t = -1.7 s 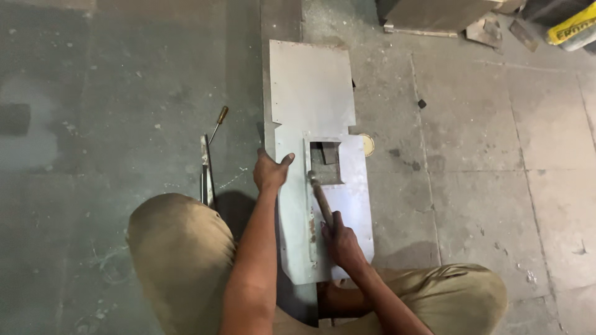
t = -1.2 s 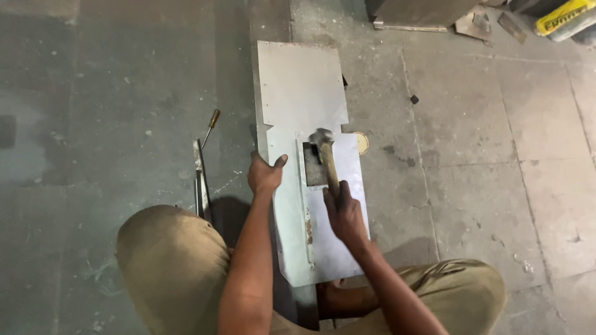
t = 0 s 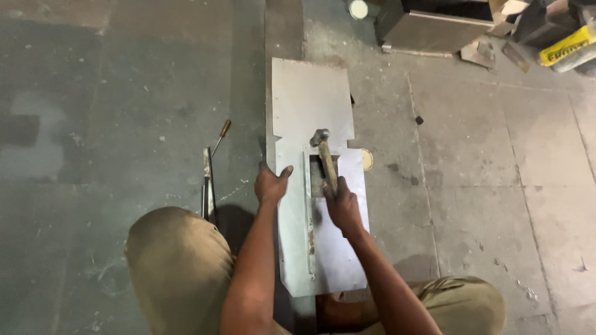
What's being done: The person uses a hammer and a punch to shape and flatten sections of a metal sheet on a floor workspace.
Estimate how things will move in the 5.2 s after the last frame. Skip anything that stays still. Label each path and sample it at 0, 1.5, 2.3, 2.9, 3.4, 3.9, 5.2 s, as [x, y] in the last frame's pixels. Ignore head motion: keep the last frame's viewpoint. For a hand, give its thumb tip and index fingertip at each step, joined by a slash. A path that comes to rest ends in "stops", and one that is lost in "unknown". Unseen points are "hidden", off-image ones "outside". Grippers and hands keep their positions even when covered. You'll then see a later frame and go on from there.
metal sheet with rectangular cutout: [316, 175] [313, 171] [309, 164] [282, 157] [279, 159] [280, 159] [316, 105]
wooden-handled ball-peen hammer: [329, 167] [325, 221] [394, 233] [352, 214] [339, 199] [322, 154] hidden
left hand: [293, 167]/[269, 163] [293, 166]/[268, 162] [319, 161]/[303, 142] [256, 154]/[263, 152] [263, 180]/[249, 178] [260, 181]/[245, 180] [332, 154]/[321, 137]
right hand: [324, 186]/[332, 189] [327, 235]/[333, 232] [373, 239]/[376, 229] [336, 222]/[340, 206] [328, 214]/[343, 197] [321, 171]/[325, 145] [365, 202]/[338, 195]

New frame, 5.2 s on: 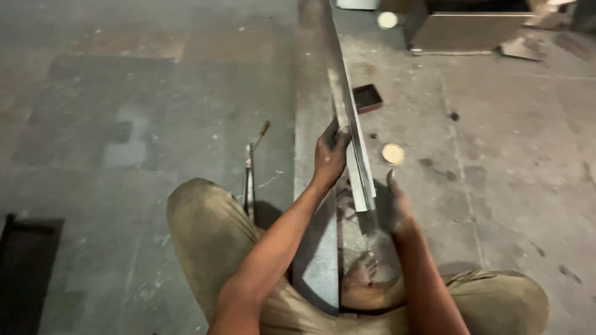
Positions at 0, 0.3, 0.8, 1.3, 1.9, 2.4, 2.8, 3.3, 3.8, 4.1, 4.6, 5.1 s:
metal sheet with rectangular cutout: [346, 107] [310, 126] [297, 85] [300, 215] stops
wooden-handled ball-peen hammer: hidden hidden hidden hidden [389, 247] [383, 228] [361, 244] [354, 287] [338, 325] [341, 324] [371, 276] [389, 256]
narrow folded metal strip: [252, 186] [252, 186] [246, 201] [242, 201] [303, 206] [310, 274] [315, 267] [318, 261] [320, 257] [319, 256] [296, 260] [317, 266]
left hand: [347, 131]/[339, 120] [249, 153]/[247, 150] [242, 201]/[241, 205] [236, 198]/[234, 202] [302, 213]/[292, 214] [318, 260]/[307, 264] [317, 275]/[284, 236] [322, 275]/[293, 257] [324, 271]/[285, 234] [324, 270]/[286, 237] [301, 266]/[294, 259] [312, 248]/[288, 237]
right hand: [382, 178]/[358, 176] [353, 168]/[354, 167] [348, 152]/[349, 158] [365, 157]/[370, 158] [387, 219]/[406, 220] [370, 231]/[379, 213] [355, 250]/[359, 228] [341, 291]/[341, 263] [335, 331]/[321, 305] [337, 331]/[323, 305] [363, 279]/[364, 255] [378, 258]/[385, 236]

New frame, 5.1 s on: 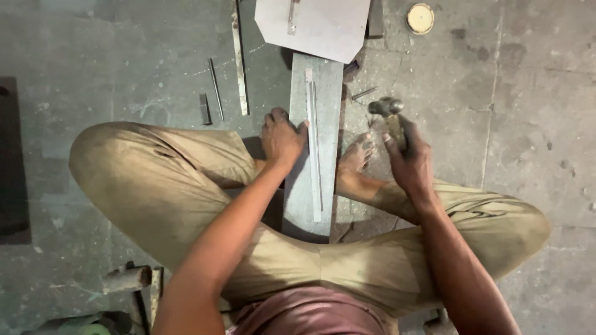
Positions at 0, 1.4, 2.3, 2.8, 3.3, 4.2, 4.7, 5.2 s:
wooden-handled ball-peen hammer: [398, 132] [383, 99] [371, 138] [360, 173] [395, 129] [398, 129] [354, 175] [353, 191]
narrow folded metal strip: [314, 144] [322, 147] [324, 142] [325, 136] [323, 143] [313, 149] stops
left hand: [310, 126]/[283, 115] [319, 141]/[288, 125] [326, 143]/[280, 111] [326, 133]/[289, 108] [326, 126]/[317, 121] [309, 136]/[306, 89] [312, 146]/[304, 89] [310, 148]/[305, 91]
right hand: [385, 134]/[397, 110] [380, 110]/[389, 79] [367, 149]/[373, 130] [353, 179]/[343, 155] [388, 136]/[397, 114] [389, 135]/[398, 113] [345, 181]/[340, 164] [342, 197]/[333, 178]

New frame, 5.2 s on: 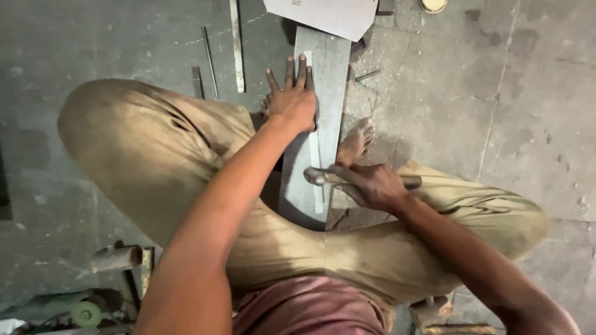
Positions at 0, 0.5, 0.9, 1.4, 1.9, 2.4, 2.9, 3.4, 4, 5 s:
metal sheet with rectangular cutout: [323, 13] [323, 13] [323, 13] [323, 13] [323, 13] outside outside outside outside outside
wooden-handled ball-peen hammer: [352, 179] [399, 151] outside [477, 65] outside stops
narrow folded metal strip: [313, 132] [312, 135] [315, 123] outside outside stops
left hand: [310, 131]/[307, 70] [307, 121]/[305, 67] [324, 119]/[310, 115] outside outside outside outside outside outside outside
right hand: [341, 185]/[332, 164] [379, 145]/[386, 123] [563, 89]/outside [449, 85]/[451, 69] [331, 119]/[322, 114] [346, 110]/[341, 106] outside outside outside outside

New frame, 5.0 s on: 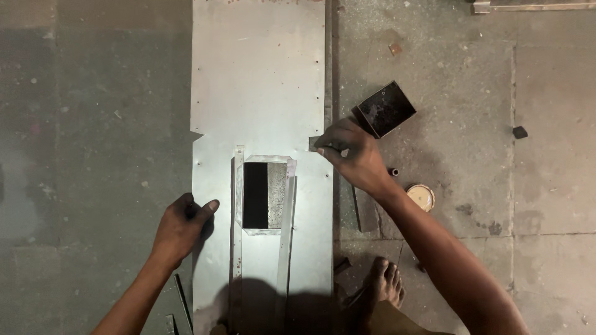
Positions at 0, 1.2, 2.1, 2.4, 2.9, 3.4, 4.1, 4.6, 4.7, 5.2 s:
metal sheet with rectangular cutout: [261, 177] [267, 173] [257, 172] [260, 170] [271, 168] [274, 168] stops
narrow folded metal strip: [287, 233] [287, 233] [287, 233] [287, 233] [287, 233] [287, 233] [301, 220] [312, 212] stops
left hand: [217, 204]/[200, 218] [219, 190]/[216, 206] [207, 193]/[202, 207] [211, 190]/[207, 199] [221, 190]/[217, 201] [224, 193]/[217, 206] [310, 225]/[298, 233] [317, 207]/[300, 213] [311, 211]/[295, 185] [310, 249]/[311, 178]
right hand: [319, 149]/[320, 144] [337, 154]/[337, 151] [336, 164]/[336, 163] [328, 170]/[336, 160] [342, 165]/[345, 165] [345, 164]/[348, 165] [345, 163]/[349, 161] [344, 163]/[349, 161] [345, 163]/[350, 161] [365, 198]/[371, 176]

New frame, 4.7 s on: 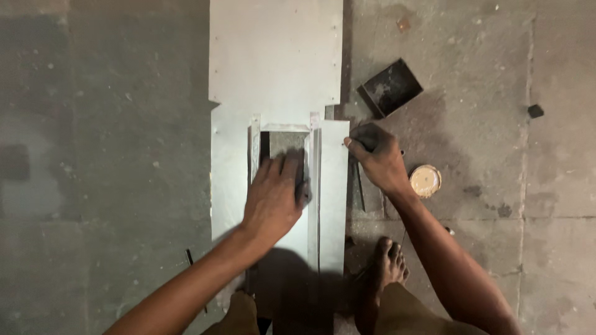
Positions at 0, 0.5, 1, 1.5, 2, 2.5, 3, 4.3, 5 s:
wooden-handled ball-peen hammer: [452, 234] [452, 234] [452, 234] [452, 234] [452, 234] [452, 234] [452, 234] [461, 275] [378, 168]
narrow folded metal strip: [315, 191] [316, 194] [318, 197] [319, 196] [319, 203] [317, 202] [316, 203] [318, 191] [317, 195]
left hand: [314, 188]/[298, 164] [313, 226]/[314, 157] [312, 220]/[316, 147] [313, 225]/[316, 148] [315, 225]/[318, 149] [313, 225]/[315, 149] [314, 225]/[316, 148] [314, 228]/[315, 151] [313, 228]/[314, 153]
right hand: [348, 142]/[354, 141] [367, 175]/[373, 153] [317, 263]/[329, 244] [316, 265]/[327, 246] [313, 264]/[326, 244] [314, 265]/[325, 233] [313, 264]/[325, 234] [445, 267]/[464, 248] [378, 187]/[396, 151]

